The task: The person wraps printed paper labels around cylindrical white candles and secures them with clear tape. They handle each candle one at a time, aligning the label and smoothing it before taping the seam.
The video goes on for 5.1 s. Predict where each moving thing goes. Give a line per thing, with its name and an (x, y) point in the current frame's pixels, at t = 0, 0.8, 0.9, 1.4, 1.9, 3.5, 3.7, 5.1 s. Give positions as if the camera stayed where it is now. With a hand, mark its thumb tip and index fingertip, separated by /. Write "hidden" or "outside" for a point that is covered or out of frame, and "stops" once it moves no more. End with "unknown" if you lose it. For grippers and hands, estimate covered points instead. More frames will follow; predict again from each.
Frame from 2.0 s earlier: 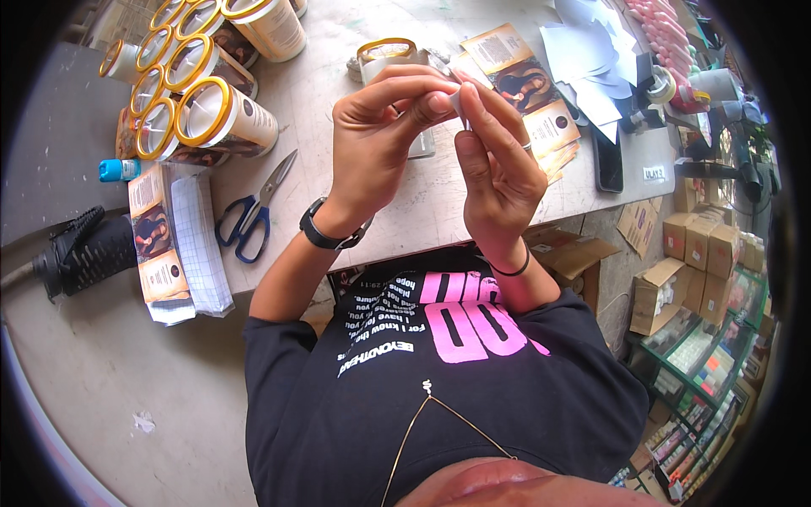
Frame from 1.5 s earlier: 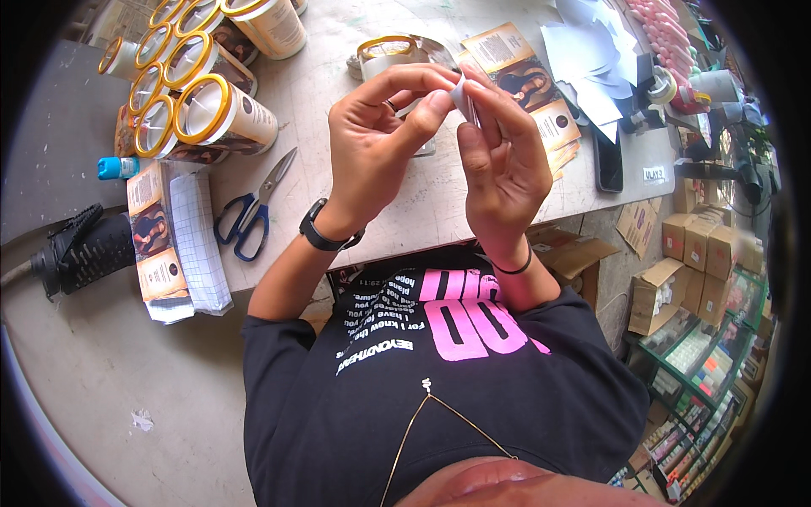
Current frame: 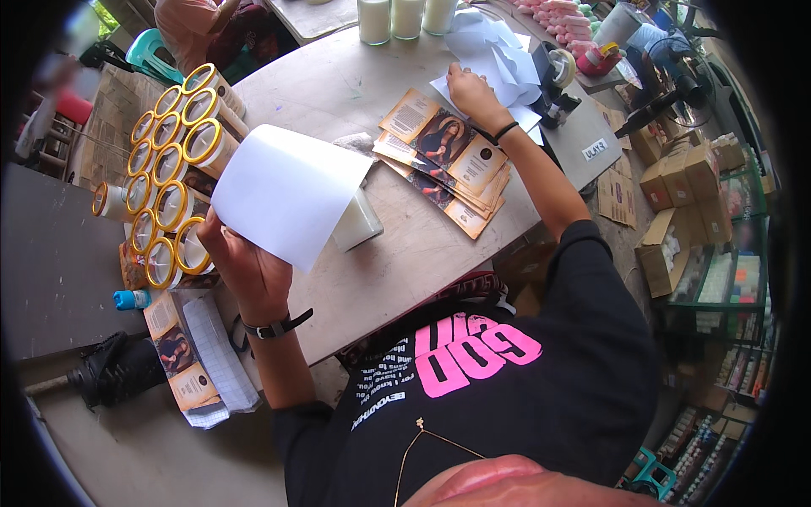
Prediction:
printed portrait label: (289, 193) (357, 180) (384, 180) (361, 132) (339, 166) (345, 196) (346, 196) (336, 201)
left hand: (197, 223)/(232, 178) (290, 223)/(309, 198) (348, 235)/(361, 205) (305, 196)/(277, 167) (321, 211)/(271, 198) (333, 240)/(275, 230) (334, 239)/(276, 230) (342, 228)/(271, 234)
right hand: (446, 81)/(454, 78) (391, 236)/(407, 158) (407, 205)/(420, 162) (433, 138)/(422, 130) (389, 178)/(389, 159) (386, 203)/(384, 179) (386, 203)/(385, 179) (313, 167)/(318, 155)

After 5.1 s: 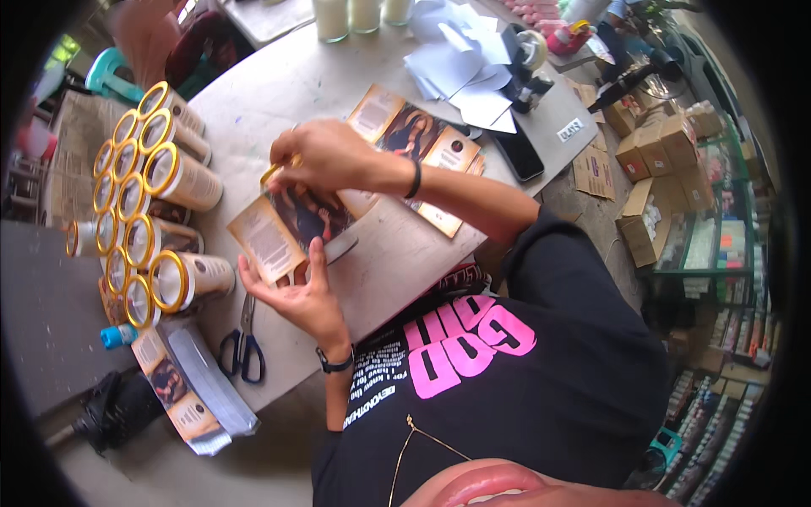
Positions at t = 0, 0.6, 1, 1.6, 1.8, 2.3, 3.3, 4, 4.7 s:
printed portrait label: (308, 213) (336, 212) (323, 221) (342, 222) (344, 225) (344, 222) (330, 226) (336, 240) (345, 204)
white glass candle with gold lid: (314, 218) (332, 224) (308, 232) (320, 226) (322, 223) (326, 219) (322, 238) (327, 253) (332, 214)
left hand: (317, 242)/(245, 254) (373, 262)/(324, 250) (317, 254)/(275, 235) (308, 241)/(275, 210) (304, 240)/(279, 206) (315, 228)/(294, 204) (348, 263)/(271, 233) (358, 281)/(256, 247) (380, 221)/(244, 177)
right hand: (280, 179)/(285, 165) (310, 172)/(326, 158) (318, 182)/(350, 164) (362, 170)/(349, 150) (365, 173)/(355, 154) (360, 193)/(355, 160) (336, 199)/(347, 164) (342, 196)/(332, 182) (386, 166)/(375, 146)

